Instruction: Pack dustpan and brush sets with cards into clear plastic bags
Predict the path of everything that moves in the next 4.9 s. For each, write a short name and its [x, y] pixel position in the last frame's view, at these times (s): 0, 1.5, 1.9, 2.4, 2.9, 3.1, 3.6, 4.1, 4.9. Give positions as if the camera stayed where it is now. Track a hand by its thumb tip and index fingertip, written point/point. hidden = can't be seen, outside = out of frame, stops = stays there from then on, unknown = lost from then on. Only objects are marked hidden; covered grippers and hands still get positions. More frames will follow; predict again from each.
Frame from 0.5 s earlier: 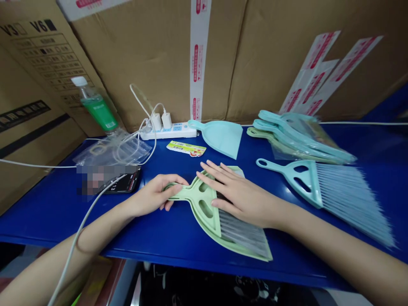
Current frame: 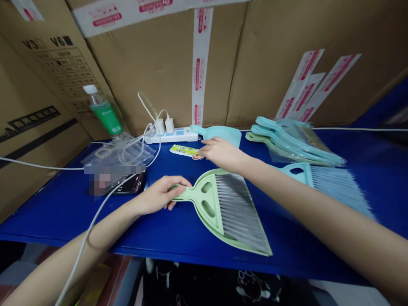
yellow-green product card: [188, 152] [244, 200] [242, 199] [245, 202] [246, 202] [246, 203] [244, 203] [244, 203] [236, 206]
right hand: [206, 155]/[202, 159] [239, 201]/[224, 182] [243, 216]/[227, 171] [242, 218]/[229, 173] [243, 216]/[228, 173] [243, 216]/[229, 174] [242, 218]/[227, 173] [243, 231]/[225, 174] [234, 233]/[218, 177]

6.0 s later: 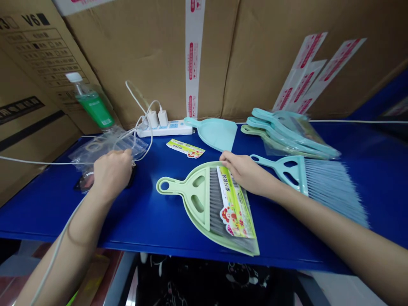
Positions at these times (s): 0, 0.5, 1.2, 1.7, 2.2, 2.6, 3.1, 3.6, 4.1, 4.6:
green dustpan and brush set: [212, 203] [226, 193] [248, 176] [249, 183] [258, 191] [256, 194] [229, 195] [227, 193] [224, 198] [214, 196]
yellow-green product card: [232, 203] [253, 195] [278, 180] [282, 186] [290, 191] [289, 194] [259, 196] [255, 196] [253, 201] [237, 201]
clear plastic bag: [110, 148] [109, 148] [161, 169] [178, 187] [175, 184] [174, 185] [180, 185] [179, 192] [185, 194] [187, 193]
left hand: [131, 159]/[132, 165] [125, 155]/[128, 153] [176, 203]/[178, 209] [178, 206]/[199, 208] [182, 200]/[186, 203] [184, 200]/[185, 205] [187, 204]/[191, 208] [152, 167]/[153, 172] [164, 174]/[169, 173] [170, 173]/[167, 175]
right hand: [221, 160]/[219, 170] [237, 151]/[240, 163] [264, 134]/[263, 146] [258, 140]/[264, 154] [258, 147]/[265, 160] [256, 148]/[263, 162] [239, 153]/[246, 165] [239, 153]/[244, 165] [236, 155]/[239, 163] [232, 156]/[235, 163]

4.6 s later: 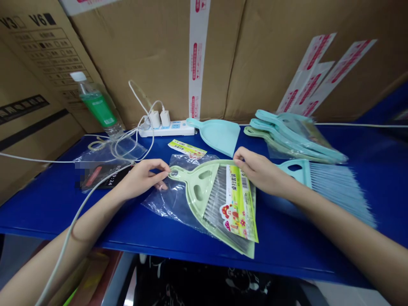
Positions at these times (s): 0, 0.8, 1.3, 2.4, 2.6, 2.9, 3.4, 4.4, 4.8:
green dustpan and brush set: [215, 199] [209, 191] [206, 189] [205, 187] [204, 186] [208, 176] [207, 177] [193, 187] [192, 186]
yellow-green product card: [238, 204] [231, 193] [222, 188] [223, 185] [222, 184] [224, 170] [222, 171] [209, 187] [209, 186]
clear plastic bag: [188, 194] [189, 192] [187, 189] [191, 189] [194, 188] [199, 179] [205, 179] [208, 198] [212, 198]
left hand: [171, 174]/[168, 176] [168, 173]/[165, 170] [169, 170]/[164, 171] [160, 173]/[161, 172] [160, 172]/[158, 172] [165, 172]/[160, 169] [165, 172]/[159, 168] [150, 163]/[155, 167] [190, 223]/[193, 211]
right hand: [234, 159]/[238, 165] [225, 174]/[220, 155] [219, 176]/[222, 167] [227, 162]/[226, 143] [226, 160]/[227, 142] [227, 155]/[217, 147] [226, 158]/[219, 149] [234, 165]/[226, 154] [224, 164]/[213, 163]

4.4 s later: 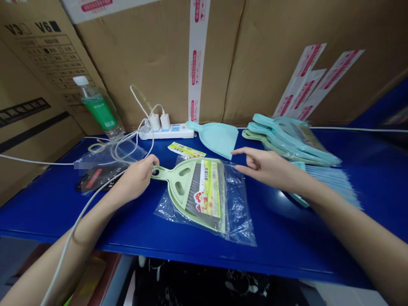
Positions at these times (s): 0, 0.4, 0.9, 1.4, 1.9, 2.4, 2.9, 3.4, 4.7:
green dustpan and brush set: [193, 189] [192, 188] [190, 188] [194, 187] [201, 179] stops
left hand: [150, 165]/[156, 169] [191, 224]/[193, 212] [179, 211]/[191, 222] [173, 206]/[182, 220] [168, 181]/[174, 190] [186, 207]/[193, 199] [177, 202]/[189, 202] [177, 204]/[179, 210] [173, 203]/[183, 212]
right hand: [233, 167]/[225, 156] [223, 166]/[212, 165] [219, 173]/[213, 171] [227, 171]/[219, 178] [242, 193]/[230, 199] [230, 195]/[227, 203] [235, 204]/[228, 210] [234, 208]/[228, 212] [229, 201]/[233, 208]

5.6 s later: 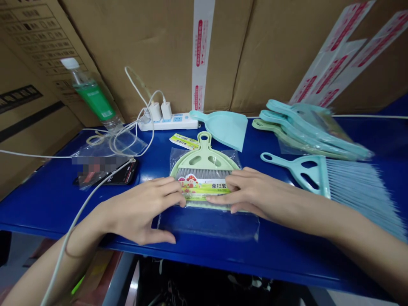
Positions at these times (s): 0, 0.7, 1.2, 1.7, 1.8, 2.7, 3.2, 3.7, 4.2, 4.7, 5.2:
green dustpan and brush set: [205, 174] [206, 175] [206, 173] [206, 171] [204, 169] [203, 169] stops
clear plastic bag: [207, 191] [207, 184] [208, 180] [206, 176] [205, 173] stops
left hand: [176, 232]/[185, 212] [182, 205]/[180, 211] [184, 200]/[181, 208] [181, 192]/[183, 198] [180, 190]/[182, 196] [179, 184]/[177, 192] [175, 181]/[182, 173] [174, 178]/[187, 174] [173, 183]/[200, 183] [175, 181]/[193, 182] [160, 176]/[177, 182]
right hand: [224, 206]/[204, 204] [228, 201]/[204, 211] [237, 208]/[227, 223] [234, 197]/[224, 203] [234, 192]/[222, 194] [231, 184]/[215, 172] [232, 183]/[224, 175] [239, 181]/[227, 178] [231, 182]/[207, 178] [235, 185]/[209, 181] [248, 184]/[227, 184]

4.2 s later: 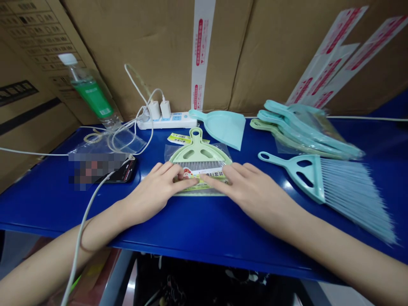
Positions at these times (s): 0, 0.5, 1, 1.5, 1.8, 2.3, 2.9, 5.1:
green dustpan and brush set: [200, 165] [199, 165] [200, 166] [199, 165] [201, 166] [205, 169] [208, 177] [207, 180]
yellow-green product card: [202, 178] [202, 179] [202, 178] [202, 178] [203, 180] [206, 185] [210, 192] [207, 195]
clear plastic bag: [201, 169] [201, 170] [201, 170] [201, 169] [202, 170] [206, 174] [209, 182] [208, 185]
left hand: [171, 181]/[199, 181] [174, 179]/[191, 180] [159, 174]/[175, 180] [170, 176]/[165, 183] [166, 178]/[166, 179] [167, 181]/[165, 183] [168, 186]/[165, 187] [178, 196]/[193, 199]
right hand: [229, 180]/[205, 176] [232, 183]/[207, 179] [245, 182]/[225, 182] [232, 175]/[234, 183] [233, 176]/[232, 173] [240, 187]/[236, 178] [247, 194]/[244, 189] [237, 200]/[217, 210]

